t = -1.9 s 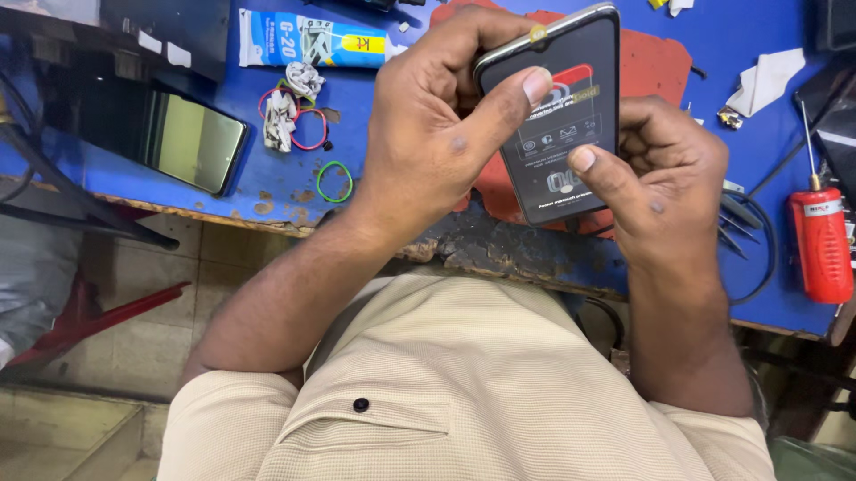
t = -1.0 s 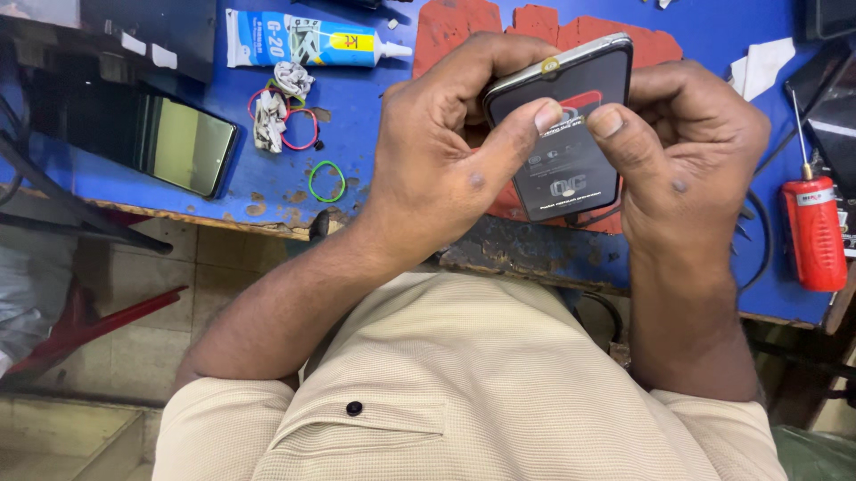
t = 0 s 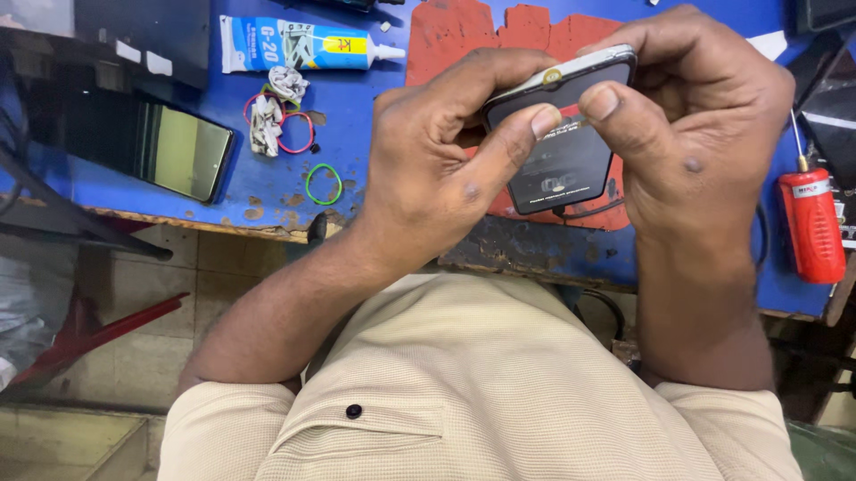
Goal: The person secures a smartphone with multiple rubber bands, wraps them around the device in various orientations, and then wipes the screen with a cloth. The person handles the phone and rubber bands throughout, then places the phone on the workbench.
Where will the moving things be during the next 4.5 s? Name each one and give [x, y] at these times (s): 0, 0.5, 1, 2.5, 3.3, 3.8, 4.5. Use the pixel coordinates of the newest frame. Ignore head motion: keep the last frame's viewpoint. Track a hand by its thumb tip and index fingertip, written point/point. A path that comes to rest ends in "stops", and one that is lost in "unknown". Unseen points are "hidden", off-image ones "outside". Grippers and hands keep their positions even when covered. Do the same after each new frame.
white smartphone with printed screen film: [559, 134] [564, 135] [567, 131] [561, 134] [557, 144] [578, 121] [560, 125]
green rubber band: [322, 184] [322, 184] [322, 184] [322, 184] [322, 184] [315, 172] [509, 34]
black charging cable: [764, 240] [760, 244] [765, 240] [747, 234] hidden hidden hidden
left hand: [544, 116]/[545, 78] [548, 101]/[540, 62] [534, 93]/[543, 67] [551, 109]/[543, 84] [540, 132]/[524, 74] [325, 206]/[314, 180] [522, 162]/[519, 71]
right hand: [589, 87]/[603, 66] [600, 85]/[608, 71] [596, 72]/[604, 60] [596, 79]/[606, 60] [596, 104]/[619, 78] [595, 93]/[613, 58] [592, 82]/[612, 55]

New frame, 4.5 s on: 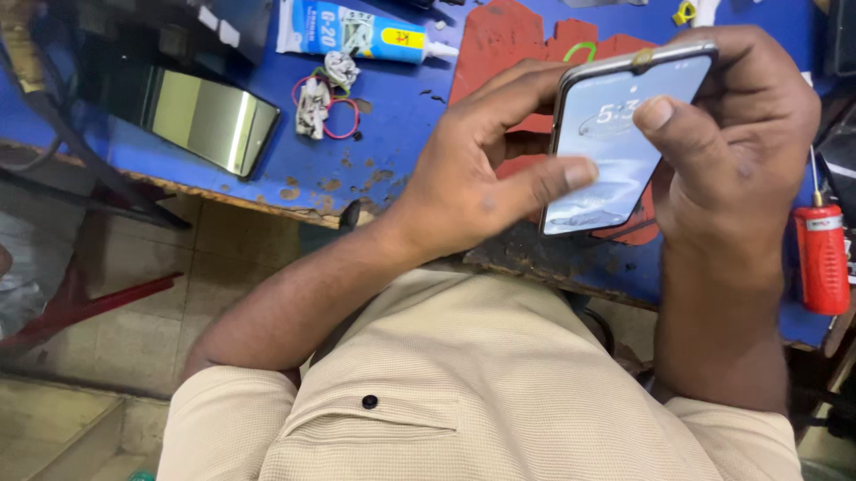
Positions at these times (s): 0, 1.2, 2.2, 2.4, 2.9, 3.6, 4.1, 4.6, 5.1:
white smartphone with printed screen film: [615, 140] [649, 165] [563, 172] [576, 202] [581, 189] [592, 181] [601, 158] [610, 66] [655, 72]
green rubber band: [579, 53] hidden [629, 78] [643, 118] [753, 89] [683, 125] [780, 105] [606, 119] [674, 189]
black charging cable: hidden hidden [642, 245] [665, 247] [730, 255] [840, 268] [845, 268] [852, 268] [839, 276]
left hand: [579, 171]/[584, 88] [536, 19]/[545, 41] [585, 149]/[619, 107] [597, 178]/[641, 139] [604, 178]/[624, 138] [616, 166]/[610, 144] [623, 148]/[608, 118] [626, 31]/outside outside
right hand: [650, 105]/[669, 82] [711, 104]/[683, 68] [710, 92]/[697, 65] [658, 109]/[632, 102] [741, 141]/[742, 104] [675, 154]/[684, 143] [725, 161]/[808, 49] [604, 230]/[631, 231] [855, 341]/[795, 357]

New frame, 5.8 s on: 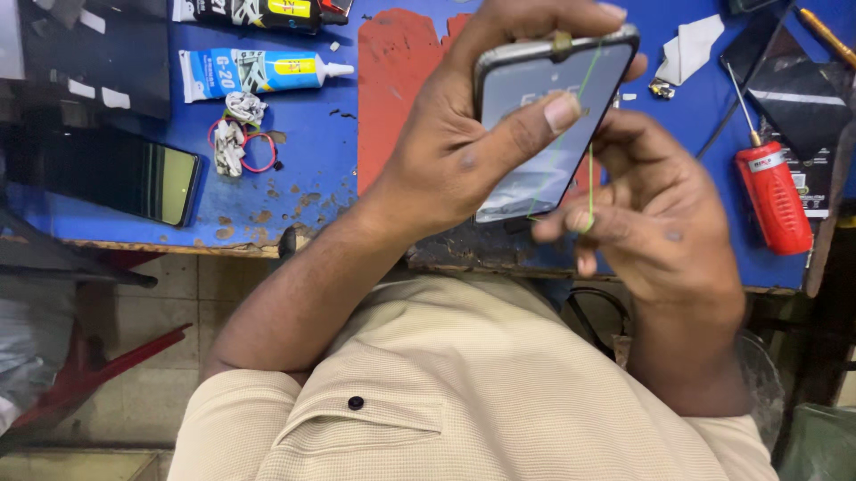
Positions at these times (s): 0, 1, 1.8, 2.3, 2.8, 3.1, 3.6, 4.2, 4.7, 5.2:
white smartphone with printed screen film: [546, 127] [515, 112] [489, 98] [481, 114] [488, 113] [487, 118] [525, 90] [517, 97] [526, 101] [534, 128]
green rubber band: [590, 140] [538, 115] [518, 102] [506, 115] [513, 111] [511, 113] [547, 85] [538, 92] [549, 95] [555, 119]
pink rubber band: [258, 152] [258, 152] [258, 152] [258, 152] [258, 152] [258, 152] [258, 152] [251, 141] [365, 86] [461, 35]
black charging cable: hidden hidden [735, 224] [722, 218] [719, 215] [708, 218] [688, 204] [675, 203] [698, 215] [721, 220]
left hand: [570, 96]/[577, 25] [517, 71]/[522, 33] [478, 35]/[481, 13] [474, 69]/[476, 11] [482, 65]/[482, 27] [480, 68]/[484, 28] [206, 111]/[195, 99] [234, 155]/[224, 150] [334, 96]/[337, 62] [443, 37]/[452, 33]
right hand: [578, 210]/[581, 119] [588, 147]/[641, 95] [541, 202]/[609, 182] [537, 177]/[561, 110] [517, 181]/[545, 100] [487, 184]/[501, 122] [504, 154]/[529, 92] [501, 156]/[523, 95] [507, 154]/[532, 97] [504, 156]/[536, 82]

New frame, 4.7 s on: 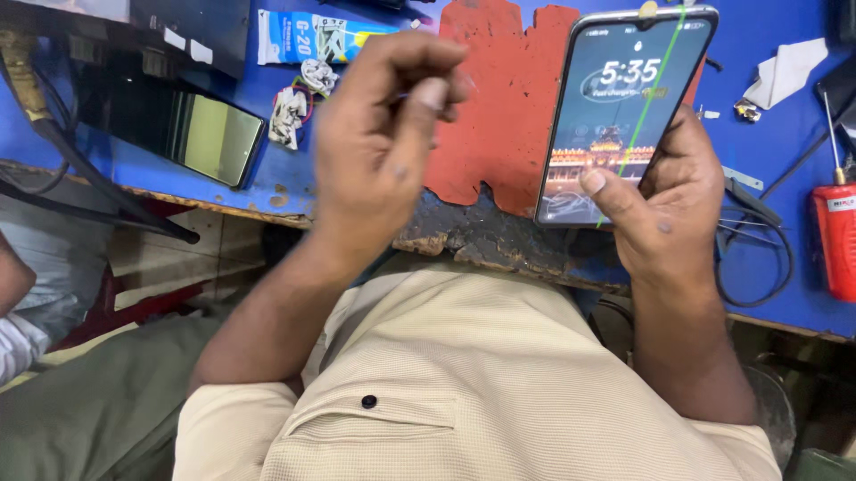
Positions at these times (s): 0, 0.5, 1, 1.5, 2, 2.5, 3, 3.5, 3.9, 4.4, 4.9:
white smartphone with printed screen film: [618, 118] [623, 147] [617, 156] [664, 157] [796, 142] [851, 124] [812, 190] [698, 310] [609, 227] [661, 172] [820, 201]
green rubber band: [645, 115] [647, 141] [642, 147] [705, 141] outside [834, 158] [784, 215] [753, 352] [607, 264] [678, 188] [800, 223]
pink rubber band: [461, 83] [578, 47] [608, 78] [638, 107] [746, 106] [725, 215] [614, 232] [612, 265] [594, 174] [631, 174] [633, 225]
black charging cable: [786, 261] [813, 270] [820, 275] [832, 279] [833, 287] [840, 288] [850, 288] outside [852, 231] [853, 222] hidden
left hand: [432, 90]/[444, 57] [566, 48]/[573, 44] [592, 63]/[587, 52] [604, 144]/[635, 73] [608, 169]/[634, 132] [600, 286]/[608, 285] [612, 193]/[609, 206] [601, 173]/[602, 196] [565, 164]/[582, 186] [600, 219]/[581, 213] [618, 196]/[612, 205]
right hand: [589, 169]/[623, 114] [587, 171]/[633, 101] [591, 183]/[632, 121] [621, 180]/[693, 101] [750, 175]/[828, 100] outside outside [650, 307]/[696, 262] [619, 223]/[637, 232] [659, 175]/[712, 178] outside

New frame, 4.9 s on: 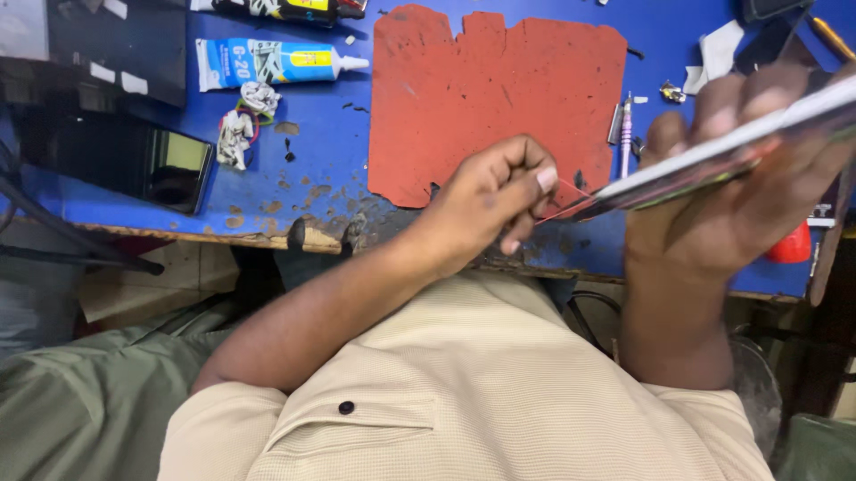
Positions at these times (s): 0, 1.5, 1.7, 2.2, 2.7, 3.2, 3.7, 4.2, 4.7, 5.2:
white smartphone with printed screen film: [716, 158] [694, 134] [733, 113] [721, 87] [690, 146] [677, 177] [531, 250] [548, 198] [553, 159] [601, 86]
green rubber band: [702, 180] [726, 155] [722, 144] [713, 124] [690, 163] [616, 224] [542, 286] [540, 229] [549, 181] [552, 130]
pink rubber band: [568, 203] [598, 150] [632, 153] [652, 193] [573, 137] [545, 205] [495, 240] [523, 167] [531, 135] [529, 141]
black charging cable: hidden hidden hidden hidden hidden hidden [713, 169] [720, 149] hidden hidden
left hand: [548, 176]/[545, 186] [540, 213]/[533, 215] [541, 200]/[541, 202] [566, 278]/[534, 280] [526, 137]/[522, 150] [550, 172]/[541, 188] [531, 154]/[553, 159] [486, 144]/[507, 163] [486, 163]/[487, 167] [453, 143]/[465, 108]
right hand: [813, 171]/[822, 97] [640, 129]/[723, 108] [790, 109]/[776, 100] [816, 63]/[760, 76] [737, 140]/[793, 86] [706, 172]/[735, 116] [525, 228]/[545, 232] [558, 185]/[562, 188] [572, 151]/[577, 150] [607, 122]/[603, 116]

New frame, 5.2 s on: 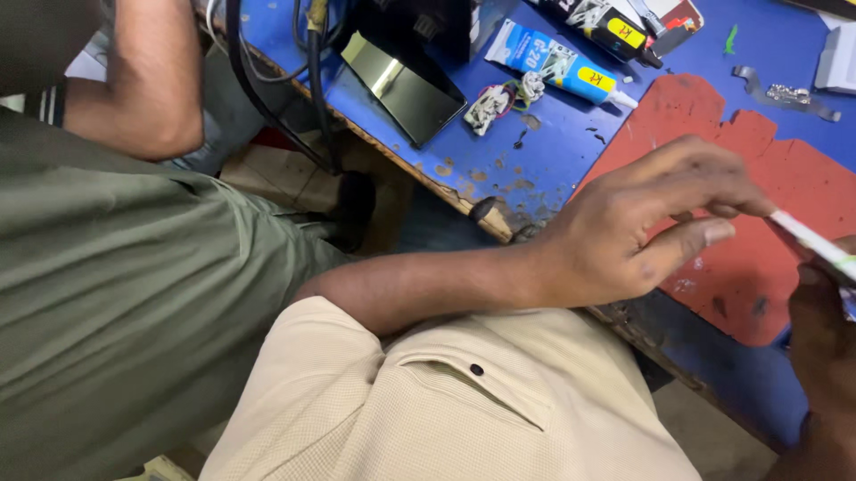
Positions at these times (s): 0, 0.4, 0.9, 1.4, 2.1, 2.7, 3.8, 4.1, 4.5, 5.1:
white smartphone with printed screen film: [816, 247] [770, 249] [723, 194] [695, 223] [720, 238] [697, 244] [684, 236] [682, 232] [709, 229] [682, 238]
green rubber band: [779, 266] [788, 236] [733, 179] [708, 209] [735, 225] [710, 232] [697, 228] [695, 226] [723, 216] [693, 225]
pink rubber band: [747, 263] [728, 263] [703, 221] [677, 246] [691, 257] [672, 266] [647, 246] [644, 246] [671, 247] [657, 254]
yellow-green rubber band: [523, 96] [523, 96] [523, 96] [523, 96] [523, 96] [523, 96] [523, 96] [523, 96] [523, 96] [549, 77]
left hand: [711, 234]/[752, 213] [729, 225]/[740, 197] [647, 164]/[654, 155] [637, 187]/[647, 180] [638, 226]/[631, 184] [611, 205]/[616, 191] [613, 225]/[606, 190] [616, 221]/[608, 190] [533, 123]/[541, 95] [537, 68]/[536, 59]
right hand: [802, 283]/[799, 275] [752, 280]/[753, 257] [789, 291]/[833, 298] [729, 310]/[760, 321] [685, 283]/[803, 222] [666, 301]/[770, 222] [642, 289]/[744, 215] [640, 286]/[743, 214] [671, 284]/[757, 206] [664, 293]/[728, 211]

